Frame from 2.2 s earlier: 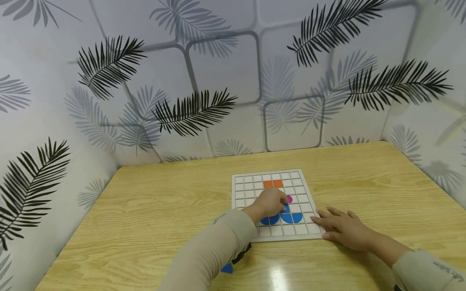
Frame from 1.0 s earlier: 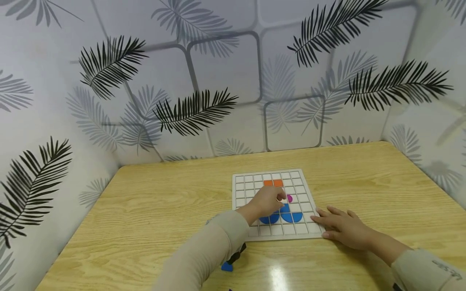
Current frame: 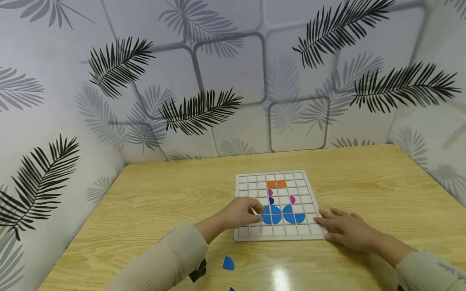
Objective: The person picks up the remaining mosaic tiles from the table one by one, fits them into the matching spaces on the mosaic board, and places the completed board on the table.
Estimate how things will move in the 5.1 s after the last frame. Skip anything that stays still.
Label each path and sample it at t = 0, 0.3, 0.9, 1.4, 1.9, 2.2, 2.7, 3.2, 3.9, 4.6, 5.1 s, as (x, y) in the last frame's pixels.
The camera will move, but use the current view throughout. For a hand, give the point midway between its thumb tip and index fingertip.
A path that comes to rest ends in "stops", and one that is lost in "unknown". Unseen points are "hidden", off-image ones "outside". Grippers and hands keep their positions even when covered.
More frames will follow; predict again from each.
blue quarter-circle tile: (229, 264) (229, 264) (229, 264) (229, 263) (230, 261) (230, 262) (228, 259) (230, 248) (250, 228) (270, 213) (286, 207)
left hand: (262, 211) (253, 218) (238, 239) (231, 254) (233, 254) (233, 255) (232, 254) (234, 243) (252, 222) (269, 210) (285, 201)

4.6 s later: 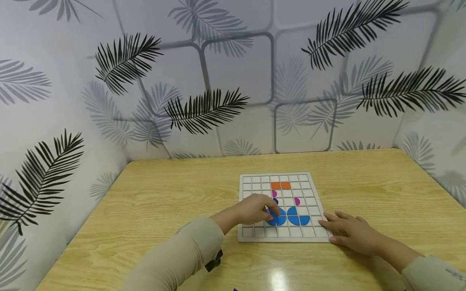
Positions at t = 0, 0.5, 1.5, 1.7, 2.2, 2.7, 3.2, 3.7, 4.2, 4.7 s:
blue quarter-circle tile: (275, 214) (291, 209) (304, 210) stops
left hand: (274, 212) (289, 203) (299, 201) (299, 202) (298, 204) (298, 204) (295, 200) (284, 205) (269, 230) (255, 263)

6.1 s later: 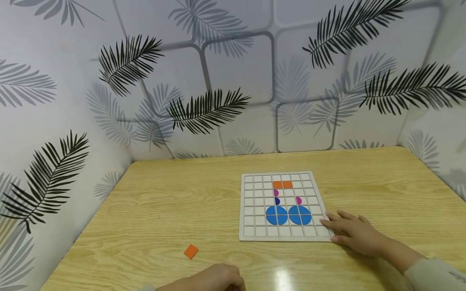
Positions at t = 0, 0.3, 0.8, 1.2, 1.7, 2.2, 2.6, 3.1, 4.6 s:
dark blue semicircle tile: hidden hidden (256, 283) (272, 263) (287, 228) (290, 201) (296, 191) stops
left hand: (242, 284) (244, 283) (257, 271) (272, 253) (286, 221) (289, 195) (293, 186) (295, 185) (297, 189)

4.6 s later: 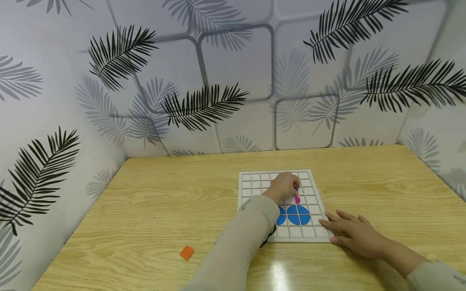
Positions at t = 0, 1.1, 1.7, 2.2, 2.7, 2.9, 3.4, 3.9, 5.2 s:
left hand: (295, 188) (295, 187) (294, 187) (294, 186) (293, 184) (291, 184) (278, 184) (257, 195) (202, 235)

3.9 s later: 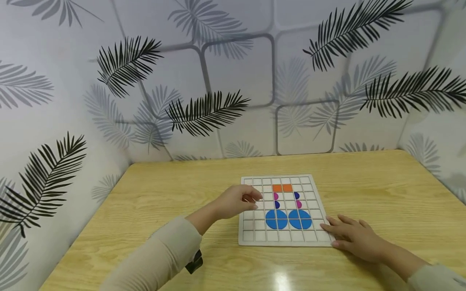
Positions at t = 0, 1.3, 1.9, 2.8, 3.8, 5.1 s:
orange square tile: (189, 256) (189, 256) (189, 256) (197, 254) (245, 220) (282, 187)
left hand: (259, 198) (204, 238) (198, 246) (204, 243) (245, 212) (279, 181)

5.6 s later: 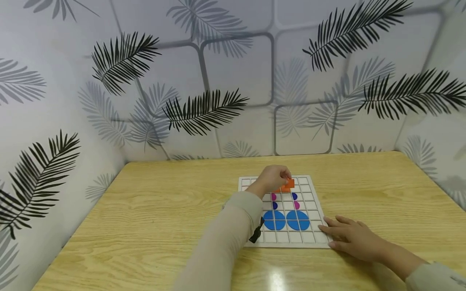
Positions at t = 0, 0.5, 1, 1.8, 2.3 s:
orange square tile: (290, 184) (294, 185) (295, 186) stops

